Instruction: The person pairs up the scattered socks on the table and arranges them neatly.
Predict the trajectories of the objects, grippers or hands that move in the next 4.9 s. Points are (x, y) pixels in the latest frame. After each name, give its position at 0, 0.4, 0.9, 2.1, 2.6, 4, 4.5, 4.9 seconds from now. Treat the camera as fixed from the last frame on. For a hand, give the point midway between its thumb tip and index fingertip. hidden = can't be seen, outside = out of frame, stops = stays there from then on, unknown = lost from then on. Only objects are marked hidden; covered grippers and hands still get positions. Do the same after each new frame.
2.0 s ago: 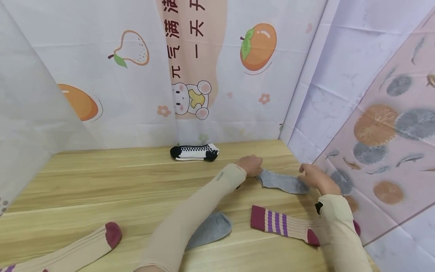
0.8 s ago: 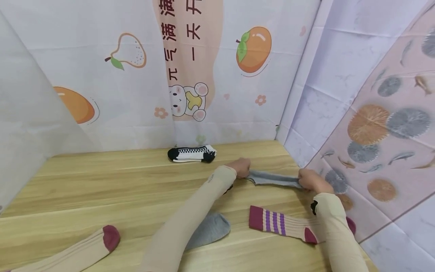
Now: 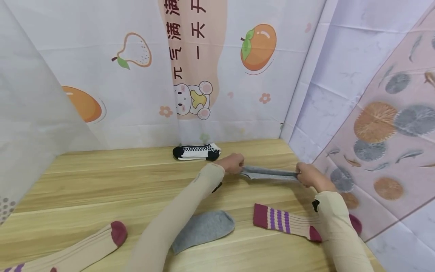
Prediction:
gray ankle sock: (269, 174) (261, 174) (249, 175) (215, 193) (198, 209) (196, 228) stops
gray ankle sock: (203, 229) (203, 229) (203, 229) (203, 229) (203, 229) (203, 229) (188, 252) (189, 249)
left hand: (238, 168) (229, 170) (218, 173) (179, 196) (160, 213) (167, 226) (187, 248) (187, 249)
right hand: (300, 177) (292, 176) (278, 176) (248, 187) (233, 201) (226, 218) (211, 233) (211, 236)

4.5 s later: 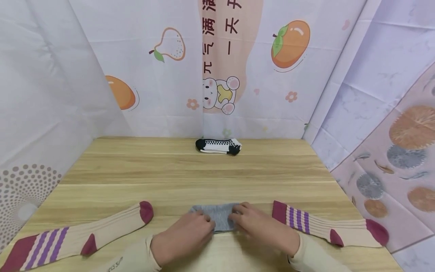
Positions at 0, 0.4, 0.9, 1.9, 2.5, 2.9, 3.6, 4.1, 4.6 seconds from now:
gray ankle sock: (220, 215) (219, 214) (219, 209) (219, 183) (218, 165) (217, 157) (211, 156) (215, 157) (215, 157)
gray ankle sock: (220, 230) (219, 229) (220, 223) (218, 192) (218, 171) (217, 164) (211, 164) (215, 164) (215, 164)
left hand: (208, 234) (208, 234) (208, 230) (205, 192) (204, 172) (205, 165) (199, 166) (164, 186) (114, 211)
right hand: (231, 223) (231, 226) (230, 220) (227, 190) (226, 170) (226, 164) (218, 161) (182, 179) (150, 204)

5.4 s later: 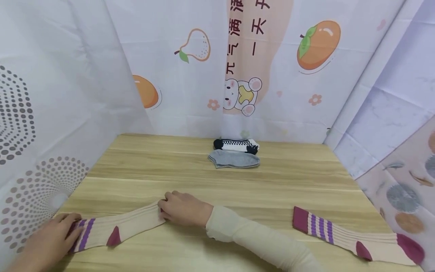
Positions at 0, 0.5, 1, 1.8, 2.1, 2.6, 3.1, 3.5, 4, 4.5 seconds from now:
beige sock with purple stripes: (114, 228) (116, 228) (126, 226) (170, 212) (192, 205) (227, 194) (251, 192) (266, 191) (258, 203) (255, 206)
left hand: (74, 227) (60, 236) (68, 231) (107, 215) (124, 208) (148, 196) (171, 191) (192, 188) (197, 197) (195, 198)
right hand: (160, 215) (164, 214) (179, 211) (219, 198) (234, 195) (254, 190) (275, 192) (292, 193) (287, 200) (288, 201)

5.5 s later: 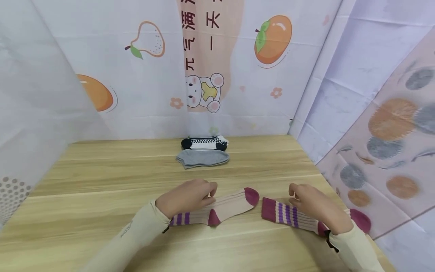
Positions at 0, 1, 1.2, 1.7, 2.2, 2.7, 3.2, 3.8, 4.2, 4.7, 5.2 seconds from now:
beige sock with purple stripes: (313, 221) (313, 221) (313, 221) (325, 218) (327, 222) (318, 211) (311, 210) (299, 207) (284, 205) (252, 207) (219, 206)
left hand: (212, 202) (262, 206) (270, 208) (274, 208) (273, 208) (265, 203) (256, 200) (243, 196) (227, 195) (196, 199) (167, 202)
right hand: (290, 202) (336, 207) (343, 210) (353, 218) (359, 221) (365, 215) (359, 211) (342, 207) (324, 199) (295, 196) (270, 191)

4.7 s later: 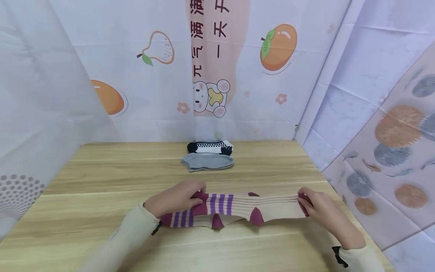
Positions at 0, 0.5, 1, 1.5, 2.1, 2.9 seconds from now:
beige sock with purple stripes: (254, 208) (229, 206) (211, 207) (214, 213) (214, 213) hidden
left hand: (201, 201) (173, 204) (156, 206) (165, 212) (177, 206) unknown
right hand: (299, 201) (274, 196) (255, 194) (252, 199) (245, 198) unknown

